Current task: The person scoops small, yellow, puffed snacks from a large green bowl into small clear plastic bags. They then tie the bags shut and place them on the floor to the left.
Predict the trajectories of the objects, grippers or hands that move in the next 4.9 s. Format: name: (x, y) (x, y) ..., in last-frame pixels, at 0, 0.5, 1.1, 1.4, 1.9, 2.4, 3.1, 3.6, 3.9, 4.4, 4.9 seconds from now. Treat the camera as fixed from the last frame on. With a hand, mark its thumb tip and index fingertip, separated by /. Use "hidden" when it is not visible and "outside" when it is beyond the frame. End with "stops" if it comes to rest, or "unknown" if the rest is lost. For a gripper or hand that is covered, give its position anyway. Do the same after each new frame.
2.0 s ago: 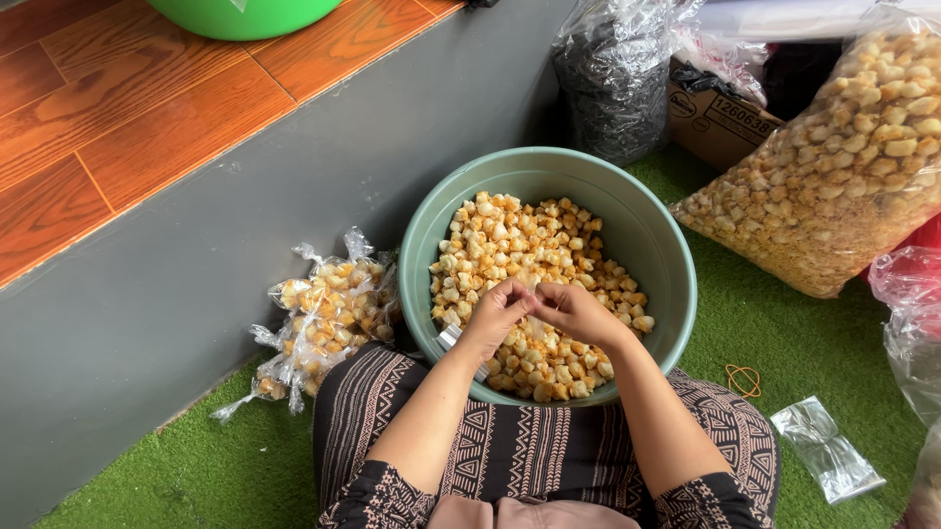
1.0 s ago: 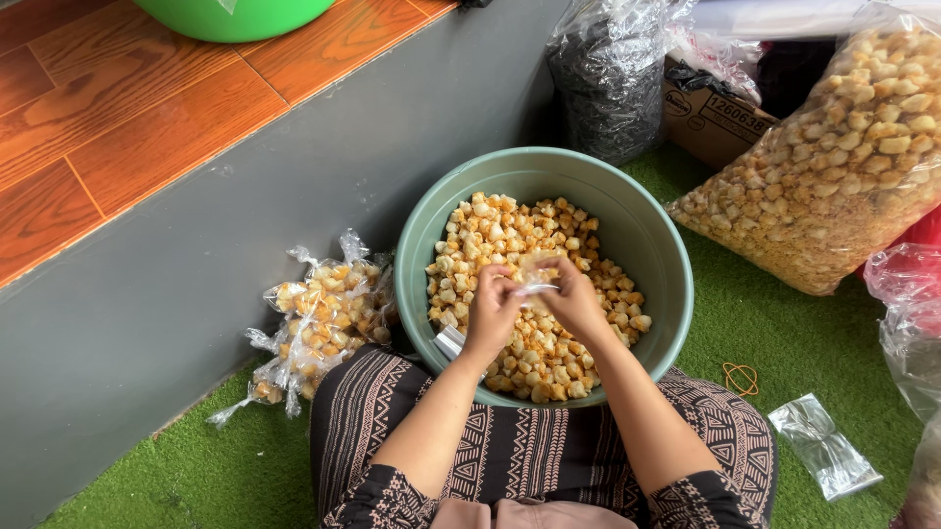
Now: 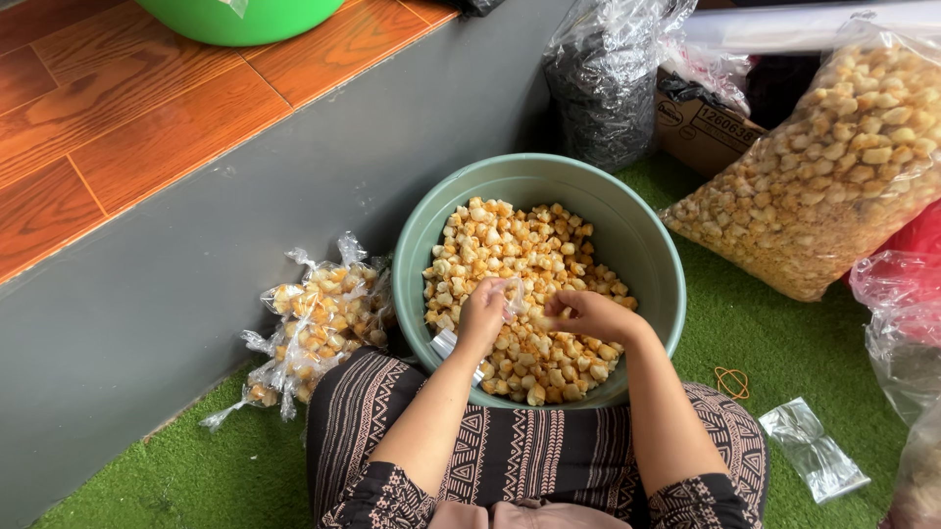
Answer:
small clear plastic snack bag: (509, 298) (514, 301) (505, 298) (509, 296) (506, 298) (504, 297) (503, 294) (509, 294) (530, 285) (538, 300) (543, 288)
left hand: (500, 293)/(509, 284) (499, 286)/(513, 279) (494, 284)/(506, 280) (494, 284)/(508, 279) (493, 283)/(507, 277) (491, 283)/(504, 278) (491, 279)/(505, 274) (495, 279)/(507, 275) (509, 286)/(513, 274) (532, 333)/(532, 324) (533, 321)/(528, 318)
right hand: (547, 327)/(549, 316) (533, 302)/(529, 292) (563, 312)/(562, 298) (524, 308)/(517, 284) (554, 318)/(559, 307) (537, 289)/(536, 271) (532, 283)/(533, 265) (518, 322)/(502, 286) (529, 302)/(523, 297) (551, 278)/(559, 290) (543, 282)/(542, 255)

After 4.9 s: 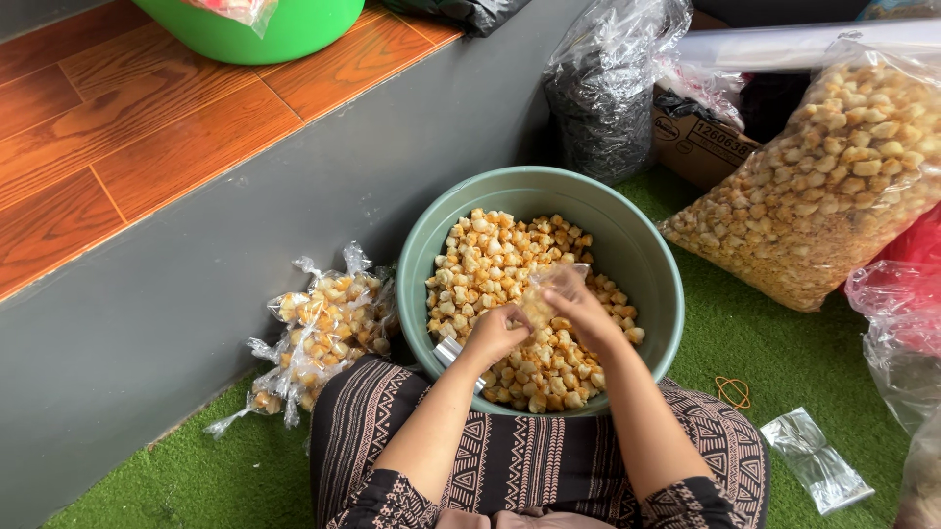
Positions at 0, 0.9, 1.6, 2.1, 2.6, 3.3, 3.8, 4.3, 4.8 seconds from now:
small clear plastic snack bag: (544, 300) (509, 308) (508, 299) (518, 314) (511, 318) (514, 311) (524, 303) (521, 313) (424, 274)
left hand: (535, 332)/(529, 329) (502, 288)/(526, 298) (500, 299)/(502, 292) (518, 309)/(518, 296) (510, 298)/(505, 278) (518, 307)/(511, 283) (519, 298)/(513, 297) (519, 308)/(517, 312) (428, 256)/(435, 264)
right hand: (544, 293)/(543, 267) (507, 313)/(499, 308) (518, 312)/(513, 308) (518, 298)/(519, 301) (510, 302)/(501, 296) (519, 304)/(523, 295) (529, 291)/(533, 270) (517, 325)/(517, 313) (484, 345)/(480, 319)

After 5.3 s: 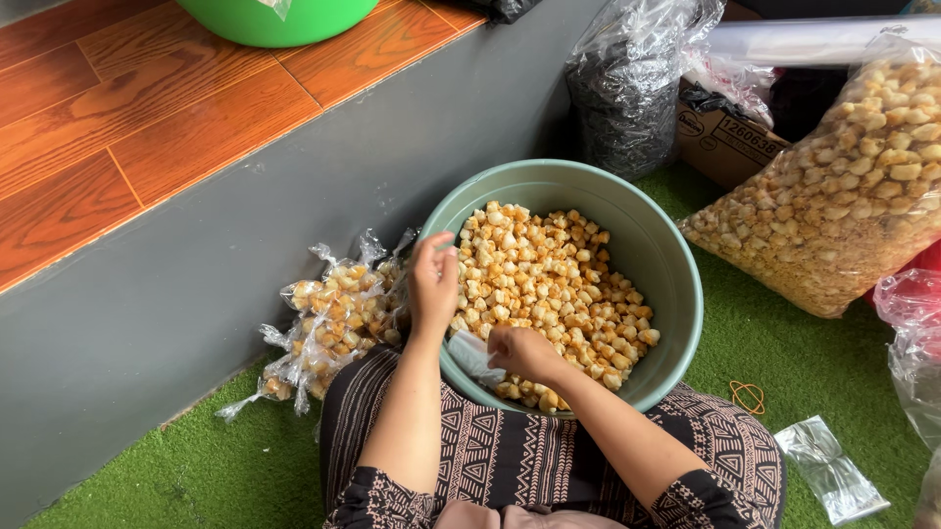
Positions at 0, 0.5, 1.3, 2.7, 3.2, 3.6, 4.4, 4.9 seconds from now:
small clear plastic snack bag: (476, 354) (477, 353) (553, 277) (539, 303) (540, 300) (514, 302) (511, 296) (516, 303)
left hand: (454, 248)/(454, 236) (507, 291)/(502, 268) (502, 358)/(505, 331) (539, 314)/(526, 306) (534, 305)/(525, 281) (500, 285)/(509, 286) stops
right hand: (492, 364)/(491, 352) (490, 347)/(494, 344) (594, 257)/(582, 265) (549, 295)/(554, 290) (546, 299)/(550, 284) (538, 329)/(543, 300) (518, 313)/(515, 304) (638, 330)/(634, 328)

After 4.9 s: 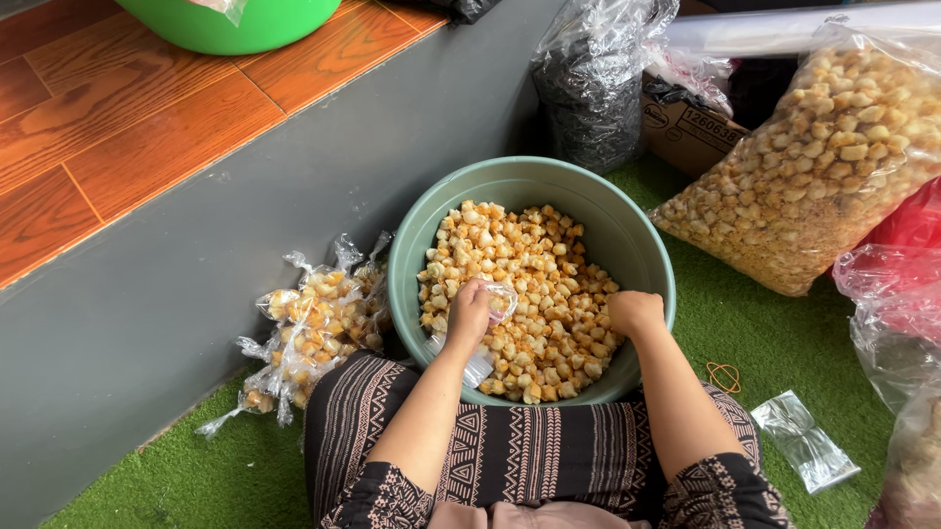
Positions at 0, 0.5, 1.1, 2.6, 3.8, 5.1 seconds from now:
small clear plastic snack bag: (498, 301) (506, 320) (508, 314) (505, 307) (532, 293) (479, 269)
left hand: (486, 286)/(497, 287) (505, 302)/(518, 307) (498, 291)/(509, 296) (496, 289)/(508, 294) (531, 332)/(531, 334) (478, 278)/(486, 280)
right hand: (619, 320)/(615, 319) (525, 319)/(518, 301) (582, 376)/(573, 355) (521, 328)/(508, 307) (559, 282)/(563, 258) (495, 338)/(491, 334)

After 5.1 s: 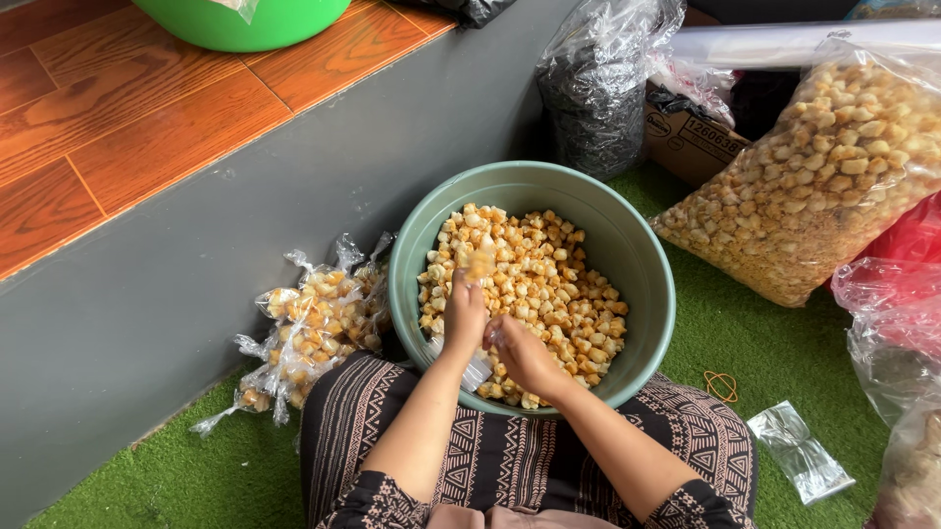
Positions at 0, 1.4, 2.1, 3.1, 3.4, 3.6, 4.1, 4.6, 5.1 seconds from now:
small clear plastic snack bag: (478, 272) (513, 311) (514, 307) (466, 290) (377, 230) hidden hidden hidden hidden
small clear plastic snack bag: hidden hidden hidden hidden (458, 356) (467, 345) (530, 283) (534, 265) (518, 291)
left hand: (477, 281)/(485, 284) (514, 307)/(513, 285) (514, 302)/(507, 283) (452, 267)/(458, 282) (397, 248)/(388, 232) (477, 272)/(465, 249) (496, 320)/(495, 320) (494, 287)/(487, 300) (515, 305)/(511, 312)
right hand: (493, 341)/(489, 337) (514, 311)/(508, 305) (522, 308)/(517, 300) (490, 327)/(494, 302) (482, 355)/(473, 340) (486, 347)/(478, 340) (574, 266)/(576, 256) (570, 271)/(583, 254) (520, 305)/(529, 267)

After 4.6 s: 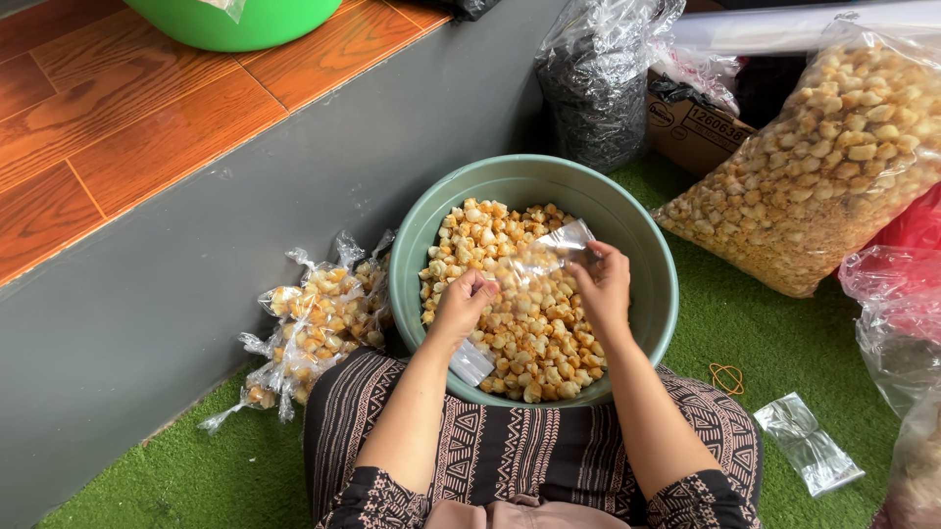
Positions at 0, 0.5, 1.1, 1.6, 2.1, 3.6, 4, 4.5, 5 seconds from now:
small clear plastic snack bag: (538, 259) (522, 285) (524, 288) (520, 286) (519, 297) (502, 300) (504, 304) (496, 295) (498, 298)
left hand: (498, 282)/(491, 294) (519, 300)/(516, 306) (521, 301)/(509, 309) (518, 293)/(498, 305) (512, 293)/(509, 302) (491, 288)/(504, 283) (502, 294)/(514, 288) (484, 282)/(497, 278) (486, 284)/(495, 281)
right hand: (574, 264)/(587, 247) (524, 300)/(532, 261) (531, 294)/(535, 269) (525, 298)/(539, 310) (525, 299)/(540, 311) (537, 360)/(528, 333) (524, 306)/(527, 295) (541, 334)/(520, 311) (532, 354)/(516, 345)

